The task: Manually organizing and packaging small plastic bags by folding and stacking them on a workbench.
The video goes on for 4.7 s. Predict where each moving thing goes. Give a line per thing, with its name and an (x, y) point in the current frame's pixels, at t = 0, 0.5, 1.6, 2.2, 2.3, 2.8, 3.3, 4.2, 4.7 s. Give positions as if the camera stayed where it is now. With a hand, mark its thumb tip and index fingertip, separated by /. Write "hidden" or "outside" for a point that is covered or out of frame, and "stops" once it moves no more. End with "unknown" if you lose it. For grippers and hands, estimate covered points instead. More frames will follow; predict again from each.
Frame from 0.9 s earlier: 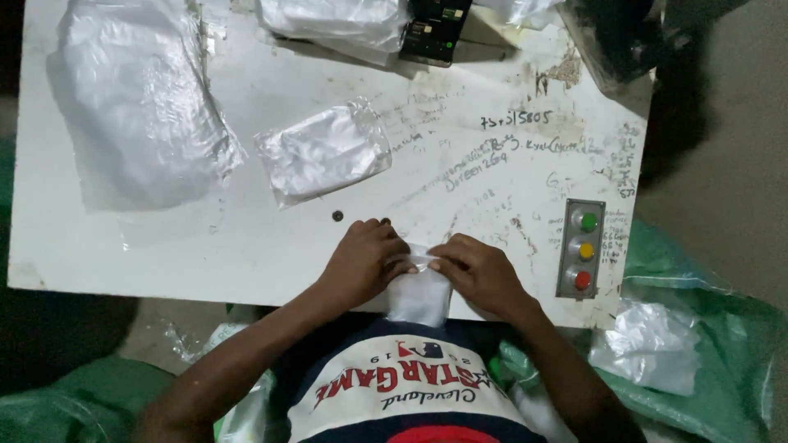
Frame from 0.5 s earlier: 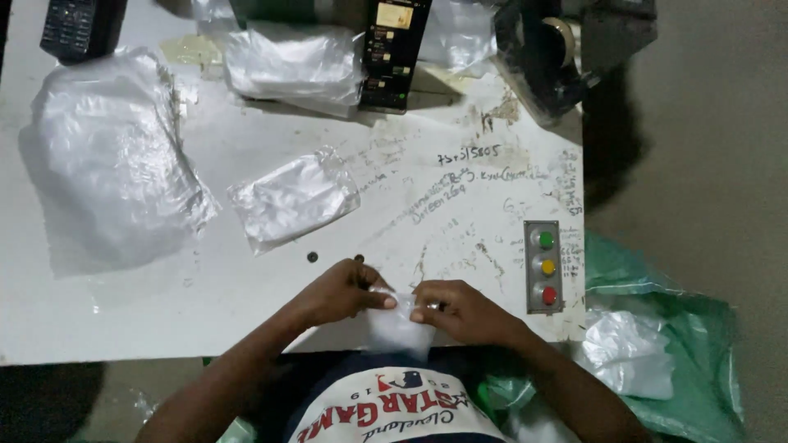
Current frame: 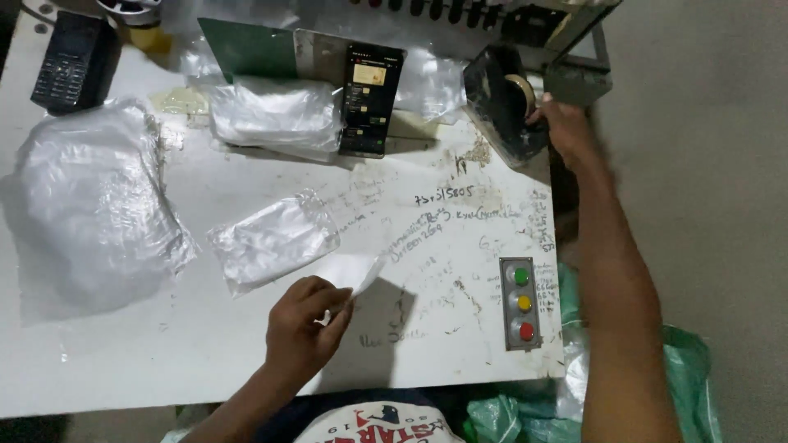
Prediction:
small clear packet of folded plastic bags: (348, 278) (366, 274) (441, 245) (446, 239) stops
small clear packet of folded plastic bags: (275, 240) (275, 240) (277, 258) (359, 340) (364, 348) (364, 369) (338, 327) (355, 277) (393, 315)
left hand: (350, 303)/(349, 297) (387, 299)/(390, 300) (313, 264)/(314, 260) (340, 311)/(335, 289) (348, 314)/(345, 294) (350, 337)/(346, 334) (331, 313)/(331, 316) (380, 292)/(383, 293) (394, 283)/(394, 290)
right hand: (550, 95)/(532, 122) (521, 187)/(520, 189) (445, 275)/(457, 247) (374, 311)/(375, 294) (366, 311)/(366, 289) (369, 329)/(375, 326) (480, 203)/(472, 200) (454, 227)/(454, 229) (399, 291)/(397, 274)

